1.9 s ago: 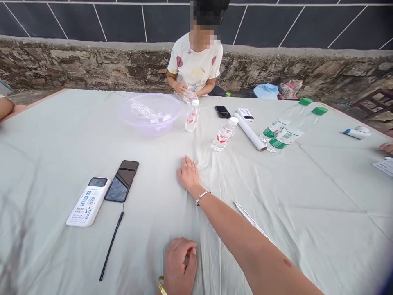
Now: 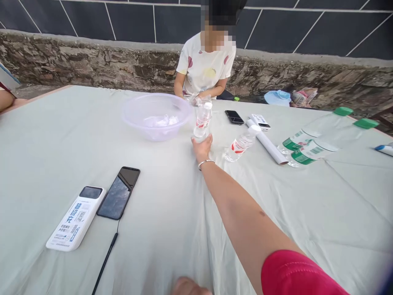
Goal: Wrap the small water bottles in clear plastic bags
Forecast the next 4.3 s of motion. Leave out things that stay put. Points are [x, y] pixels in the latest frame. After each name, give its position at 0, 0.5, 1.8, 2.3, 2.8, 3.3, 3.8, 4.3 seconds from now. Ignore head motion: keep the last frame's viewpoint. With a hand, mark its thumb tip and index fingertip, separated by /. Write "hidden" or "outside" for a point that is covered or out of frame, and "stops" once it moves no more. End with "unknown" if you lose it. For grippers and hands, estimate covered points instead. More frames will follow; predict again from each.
small water bottle with red label: [203, 122] [211, 230] hidden hidden outside hidden outside outside
white utility knife: [276, 259] [276, 259] outside outside outside stops
clear plastic wrap: [203, 122] [208, 211] hidden hidden outside outside [204, 294] outside
right hand: [194, 138]/[212, 134] [190, 230]/[199, 214] outside outside/[277, 274] outside outside outside outside

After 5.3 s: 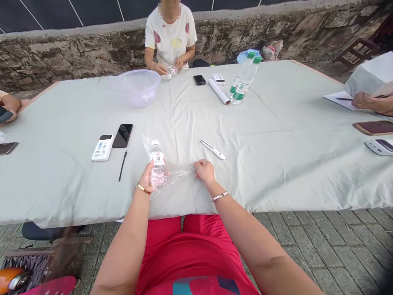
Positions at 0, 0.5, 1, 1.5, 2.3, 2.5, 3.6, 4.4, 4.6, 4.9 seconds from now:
small water bottle with red label: [157, 165] [158, 165] [172, 165] [181, 165] [189, 163] [200, 149] [197, 133] stops
clear plastic wrap: [170, 170] [177, 161] [167, 158] [161, 159] [165, 155] [161, 156] [184, 187] [172, 171] [172, 171] [171, 163]
left hand: [153, 159]/[162, 159] [150, 159]/[161, 160] [162, 160]/[166, 156] [152, 157]/[156, 165] [153, 172]/[154, 170] [146, 169]/[147, 171] [187, 189]/[185, 193] [169, 165]/[171, 171] [169, 160]/[168, 168] [175, 162]/[170, 156]
right hand: [195, 164]/[196, 166] [206, 157]/[207, 151] [165, 171]/[169, 164] [178, 169]/[179, 163] [187, 169]/[187, 160] [192, 154]/[196, 147] [180, 161]/[161, 173] [176, 169]/[175, 169] [173, 178]/[171, 167] [174, 175]/[175, 156]

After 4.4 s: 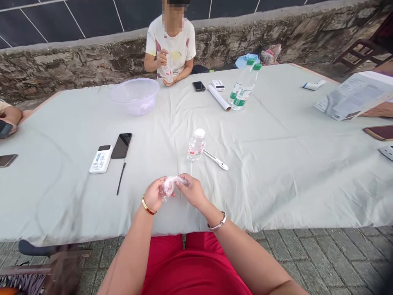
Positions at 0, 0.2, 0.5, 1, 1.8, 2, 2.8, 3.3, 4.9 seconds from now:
small water bottle with red label: [196, 145] [196, 145] [196, 145] [197, 146] [197, 98] stops
small water bottle with red label: [168, 74] [168, 74] [168, 74] [168, 74] [168, 74] [168, 74] [148, 73] [160, 140] [162, 152]
clear plastic wrap: [171, 185] [172, 185] [171, 176] [167, 169] [156, 134] [137, 94] hidden hidden hidden
clear plastic wrap: hidden hidden [173, 95] [173, 95] [173, 95] [173, 95] [173, 113] [172, 163] [173, 170]
left hand: [168, 179]/[170, 186] [168, 174]/[167, 183] [174, 175]/[169, 169] [167, 165]/[163, 165] [158, 132]/[155, 131] [141, 96]/[135, 95] [163, 149]/[160, 145] [174, 162]/[177, 168] [172, 168]/[173, 168]
right hand: [176, 183]/[175, 182] [173, 193]/[170, 180] [174, 190]/[175, 168] [192, 157]/[201, 147] [194, 113]/[201, 110] [183, 116]/[187, 113] [170, 130]/[174, 128] [207, 161]/[210, 155] [183, 168]/[187, 179]

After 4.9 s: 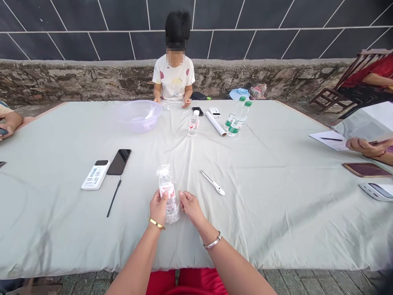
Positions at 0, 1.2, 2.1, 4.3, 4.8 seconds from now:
small water bottle with red label: [168, 195] [164, 191] [170, 194] [155, 194] [157, 189]
clear plastic wrap: [169, 195] [170, 194] [177, 193] [160, 207] [164, 202]
left hand: [167, 191]/[168, 190] [159, 184]/[160, 184] [166, 186]/[167, 188] [152, 190]/[148, 186] [163, 198]/[154, 181]
right hand: [178, 191]/[182, 203] [187, 202]/[191, 204] [191, 176]/[190, 178] [168, 202]/[169, 189] [169, 202]/[169, 190]

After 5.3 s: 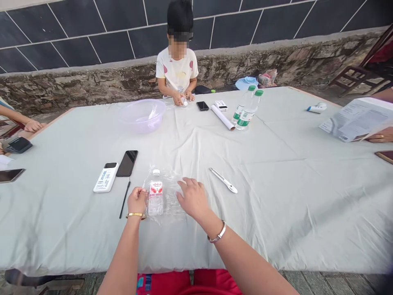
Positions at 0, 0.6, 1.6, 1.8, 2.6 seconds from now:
small water bottle with red label: [156, 193] [174, 191] [205, 153] [205, 153] [209, 151]
clear plastic wrap: [165, 195] [157, 192] [170, 171] [170, 171] [169, 197]
left hand: [146, 188]/[146, 192] [138, 191]/[132, 186] [145, 173]/[143, 169] unknown
right hand: [176, 191]/[177, 184] [174, 189]/[174, 179] [201, 161]/[209, 148] [201, 161]/[209, 148] [205, 160]/[218, 146]

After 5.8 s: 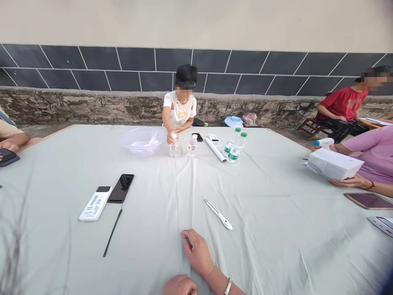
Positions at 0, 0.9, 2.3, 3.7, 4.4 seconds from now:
small water bottle with red label: [174, 145] [174, 145] [175, 234] [171, 227] [170, 229]
clear plastic wrap: [174, 145] [174, 145] [176, 238] [171, 231] [175, 236]
right hand: [187, 244]/[177, 235] [173, 160]/[181, 155] [193, 237]/[187, 252] [221, 215]/[219, 210] [192, 220]/[192, 230]

